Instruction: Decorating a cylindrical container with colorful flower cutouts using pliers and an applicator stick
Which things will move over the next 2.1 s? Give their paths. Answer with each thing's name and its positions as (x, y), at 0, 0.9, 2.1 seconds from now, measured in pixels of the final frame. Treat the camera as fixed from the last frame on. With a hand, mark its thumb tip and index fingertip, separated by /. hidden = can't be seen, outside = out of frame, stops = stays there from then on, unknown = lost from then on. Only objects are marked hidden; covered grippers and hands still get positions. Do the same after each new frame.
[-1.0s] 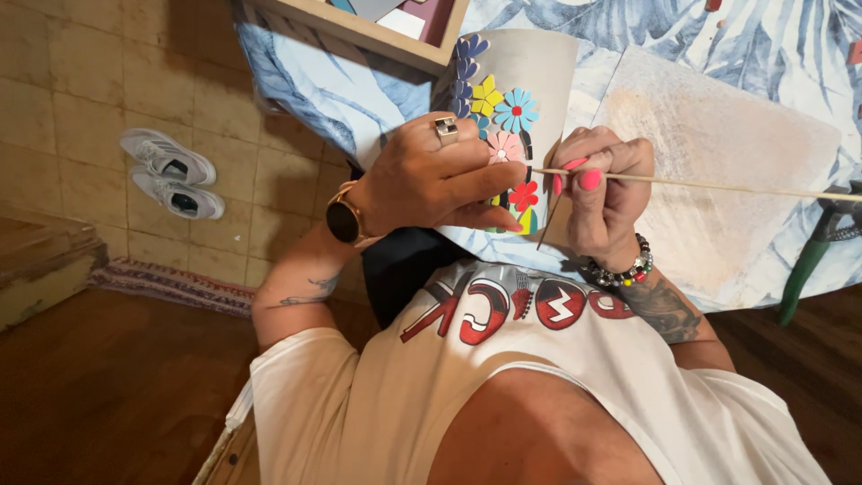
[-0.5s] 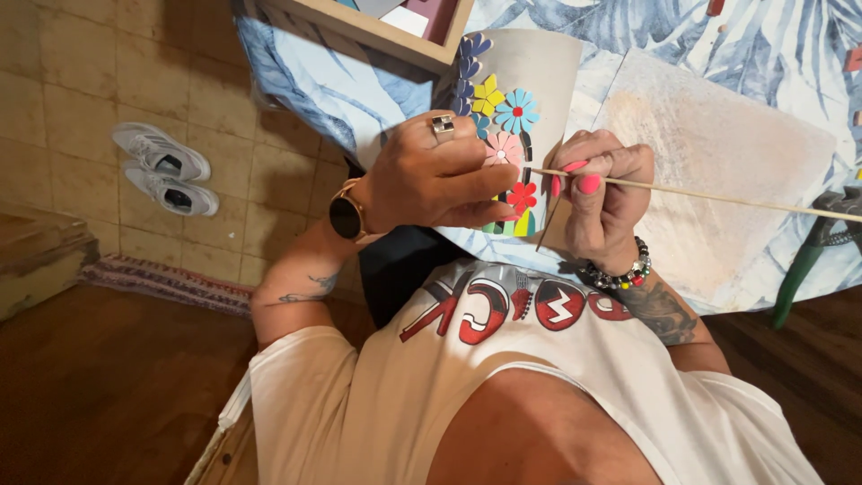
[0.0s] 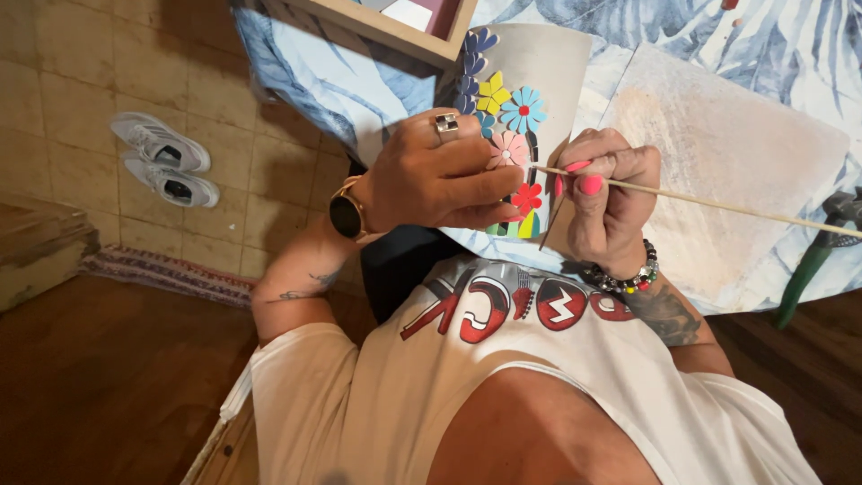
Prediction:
long wooden applicator stick: (700, 201) (700, 212) (704, 230)
right hand: (591, 180)/(589, 176) (585, 181)/(577, 179) (582, 180)/(567, 182)

